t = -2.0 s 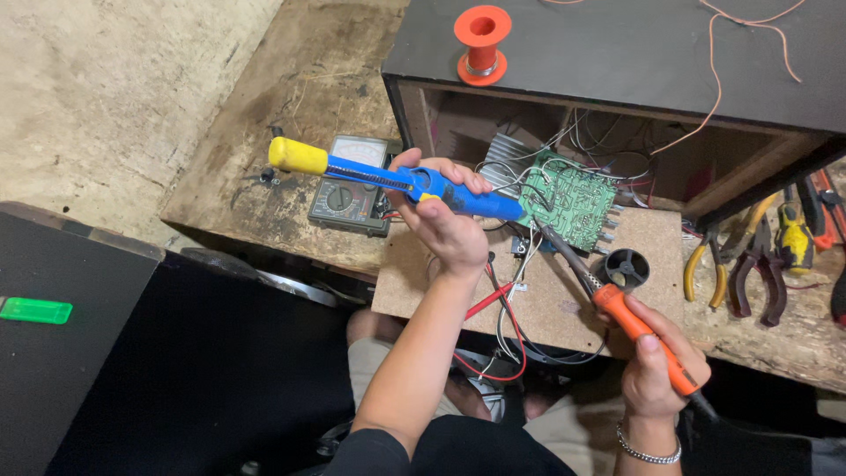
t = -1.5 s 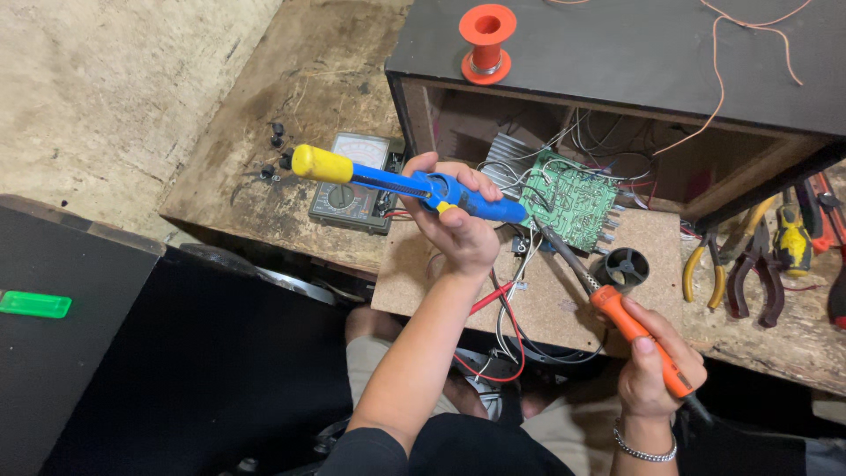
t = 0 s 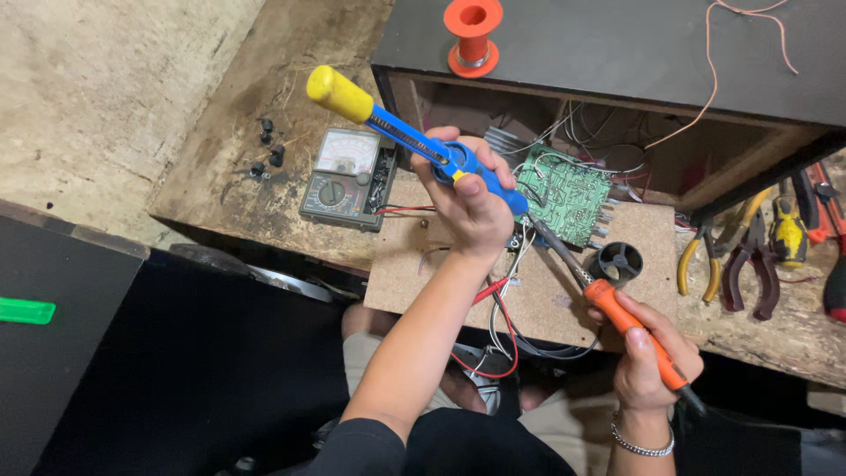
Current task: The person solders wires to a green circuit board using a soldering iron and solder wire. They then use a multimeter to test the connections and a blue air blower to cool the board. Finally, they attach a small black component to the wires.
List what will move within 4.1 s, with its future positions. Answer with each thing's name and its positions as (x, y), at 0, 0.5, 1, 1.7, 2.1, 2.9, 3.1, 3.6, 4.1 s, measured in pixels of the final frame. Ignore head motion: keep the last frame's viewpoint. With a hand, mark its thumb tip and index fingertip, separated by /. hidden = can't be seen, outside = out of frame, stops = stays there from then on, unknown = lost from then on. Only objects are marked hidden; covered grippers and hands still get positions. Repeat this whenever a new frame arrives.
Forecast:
blue and yellow desoldering pump: (434, 152) (367, 236) (558, 439) (401, 198) (390, 169) (398, 165) (394, 163) (521, 330) (548, 420)
orange-handled soldering iron: (608, 301) (665, 329) (606, 375) (614, 307) (600, 304) (601, 303) (602, 304) (717, 339) (571, 348)
left hand: (459, 177)/(456, 140) (415, 289)/(448, 217) (567, 452)/(566, 421) (396, 255)/(458, 191) (388, 202)/(404, 141) (397, 194)/(413, 144) (395, 179)/(420, 148) (506, 380)/(515, 330) (548, 438)/(560, 394)
right hand: (633, 329)/(624, 299) (717, 380)/(690, 331) (663, 452)/(628, 386) (629, 343)/(639, 310) (610, 333)/(614, 305) (616, 330)/(618, 306) (617, 331)/(618, 306) (746, 397)/(747, 344) (611, 422)/(581, 355)

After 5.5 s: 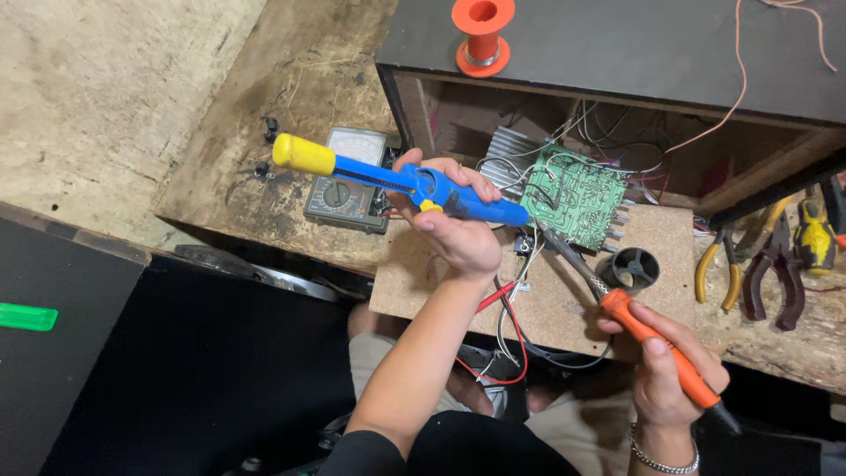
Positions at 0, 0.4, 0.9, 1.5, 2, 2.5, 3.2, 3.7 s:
blue and yellow desoldering pump: (404, 184) (406, 186) (415, 186) (577, 419) (566, 446) (547, 340) (397, 178) (406, 187)
orange-handled soldering iron: (624, 309) (625, 309) (628, 307) (740, 334) (597, 367) (692, 322) (624, 310) (624, 308)
left hand: (417, 221)/(418, 158) (414, 226)/(420, 160) (447, 208)/(444, 170) (548, 440)/(552, 391) (547, 456)/(560, 412) (521, 406)/(549, 341) (404, 219)/(417, 143) (426, 219)/(433, 157)
right hand: (650, 334)/(639, 305) (652, 334)/(641, 305) (654, 332)/(643, 304) (788, 382)/(744, 345) (642, 436)/(610, 394) (720, 365)/(718, 323) (651, 339)/(641, 307) (654, 339)/(641, 305)

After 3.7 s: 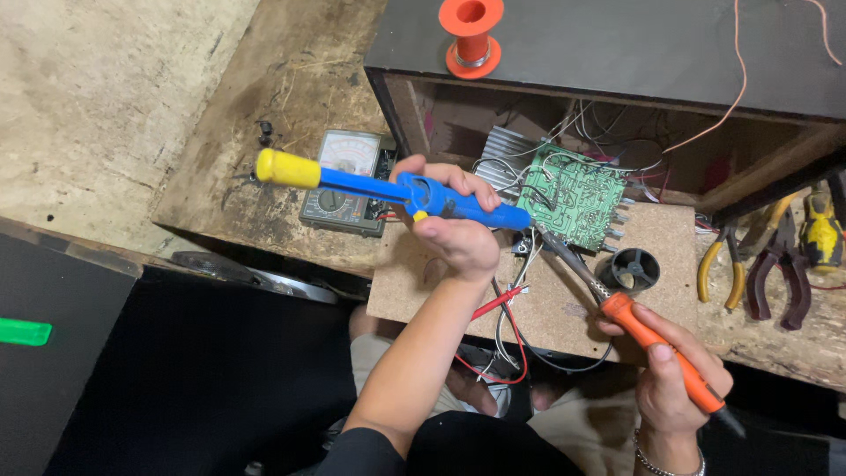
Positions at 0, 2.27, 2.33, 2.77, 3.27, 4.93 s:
blue and yellow desoldering pump: (399, 193) (835, 201) stops
green circuit board: (572, 197) (572, 197) (572, 197) (566, 196) (570, 177) (562, 188)
left hand: (417, 229)/(425, 163) (525, 235)/(521, 226) (521, 235)/(515, 225) (517, 238)/(514, 227) (529, 237)/(534, 220) (413, 311)/(396, 280)

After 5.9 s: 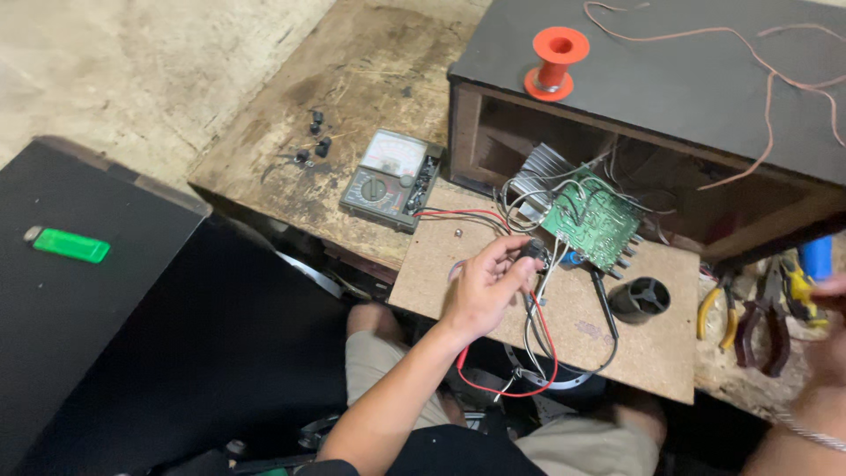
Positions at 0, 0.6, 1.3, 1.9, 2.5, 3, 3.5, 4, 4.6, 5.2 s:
small black cylindrical capacitor: (531, 253) (494, 239) (495, 252) (500, 238) (517, 235) (505, 233) (516, 226) (528, 222) (522, 238) (537, 270)
orange and black utility knife: hidden hidden hidden (590, 238) (608, 245) (623, 233) (596, 234) (613, 234) (616, 260) (637, 300)
left hand: (528, 265)/(529, 244) (500, 251)/(495, 228) (501, 266)/(497, 240) (487, 231)/(512, 230) (508, 234)/(525, 231) (500, 234)/(522, 234) (507, 234)/(517, 225) (519, 239)/(528, 223) (513, 247)/(525, 233) (523, 270)/(534, 255)
right hand: (755, 306)/(786, 289) (522, 257)/(527, 248) (560, 260)/(564, 240) (537, 235)/(534, 231) (547, 233)/(546, 229) (568, 200)/(568, 195) (540, 226)/(538, 222) (560, 218)/(563, 217) (552, 235)/(546, 235) (578, 269)/(568, 271)

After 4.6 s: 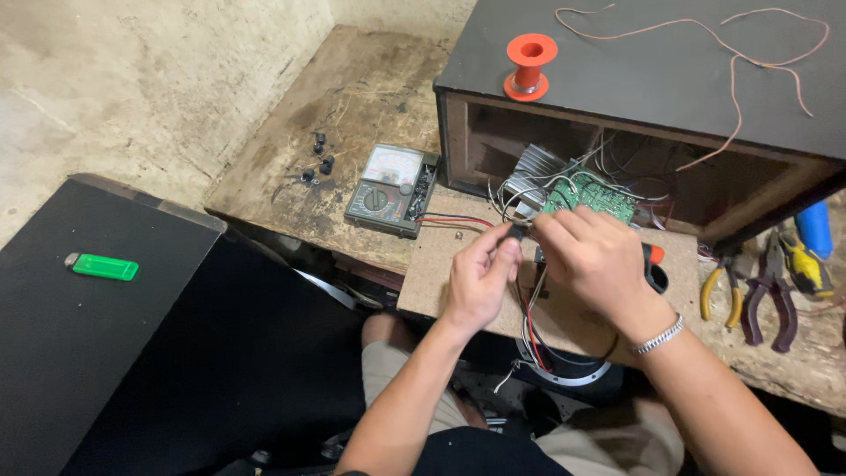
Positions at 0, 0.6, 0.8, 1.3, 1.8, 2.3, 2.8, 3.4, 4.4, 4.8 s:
small black cylindrical capacitor: (517, 233) (533, 261) (534, 259) (532, 257) (536, 272) (536, 277) (524, 288) (470, 283) (515, 303) (533, 305)
orange and black utility knife: (598, 239) (616, 273) (613, 278) (630, 287) (643, 279) (656, 270) (661, 205) hidden (731, 316) (731, 316)
left hand: (509, 242)/(520, 227) (520, 262)/(530, 247) (533, 265)/(541, 254) (524, 261)/(545, 263) (527, 274)/(545, 282) (526, 267)/(546, 293) (518, 271)/(526, 304) (462, 269)/(511, 275) (519, 307)/(525, 299) (532, 305)/(542, 297)
right hand: (543, 226)/(538, 226) (570, 255)/(560, 258) (563, 255)/(552, 255) (575, 258)/(566, 255) (622, 236)/(617, 230) (592, 253)/(590, 250) (658, 216)/(664, 208) (727, 262)/(733, 245) (535, 306)/(530, 294) (612, 289)/(592, 299)

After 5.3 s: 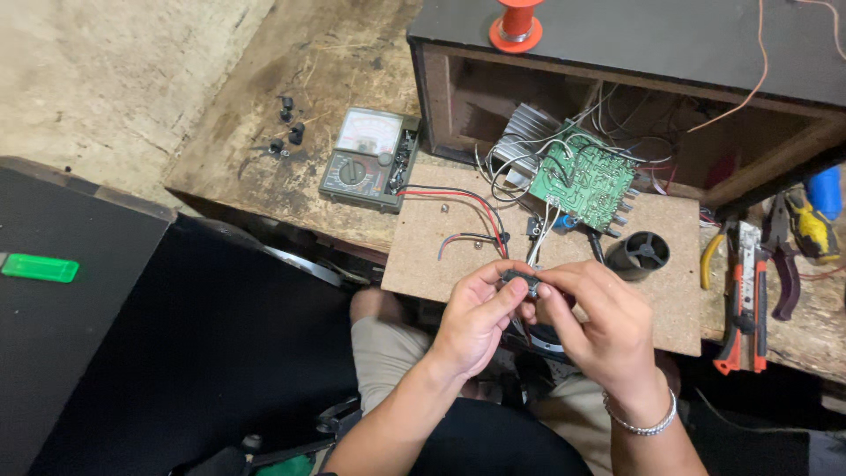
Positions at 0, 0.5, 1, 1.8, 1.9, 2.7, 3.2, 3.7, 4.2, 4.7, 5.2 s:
small black cylindrical capacitor: (521, 283) (513, 277) (517, 265) (517, 285) (514, 278) (528, 257) (525, 241) (519, 244) (523, 250) stops
orange and black utility knife: (744, 296) (744, 296) (672, 304) (560, 316) (552, 300) (561, 284) (566, 273) (562, 271) (565, 280) stops
left hand: (521, 287)/(529, 272) (500, 275)/(515, 261) (506, 272)/(515, 254) (503, 285)/(513, 274) (501, 274)/(512, 266) (513, 245)/(525, 244) (511, 235)/(524, 236) (504, 237)/(515, 239) (508, 240)/(523, 239) stops
right hand: (544, 288)/(540, 281) (764, 259)/(748, 262) (800, 313)/(805, 291) (565, 337)/(548, 291) (560, 323)/(544, 279) (575, 268)/(561, 227) (568, 285)/(549, 252) (554, 288)/(541, 240) (593, 278)/(583, 231) (565, 305)/(547, 259) (559, 297)/(545, 250)

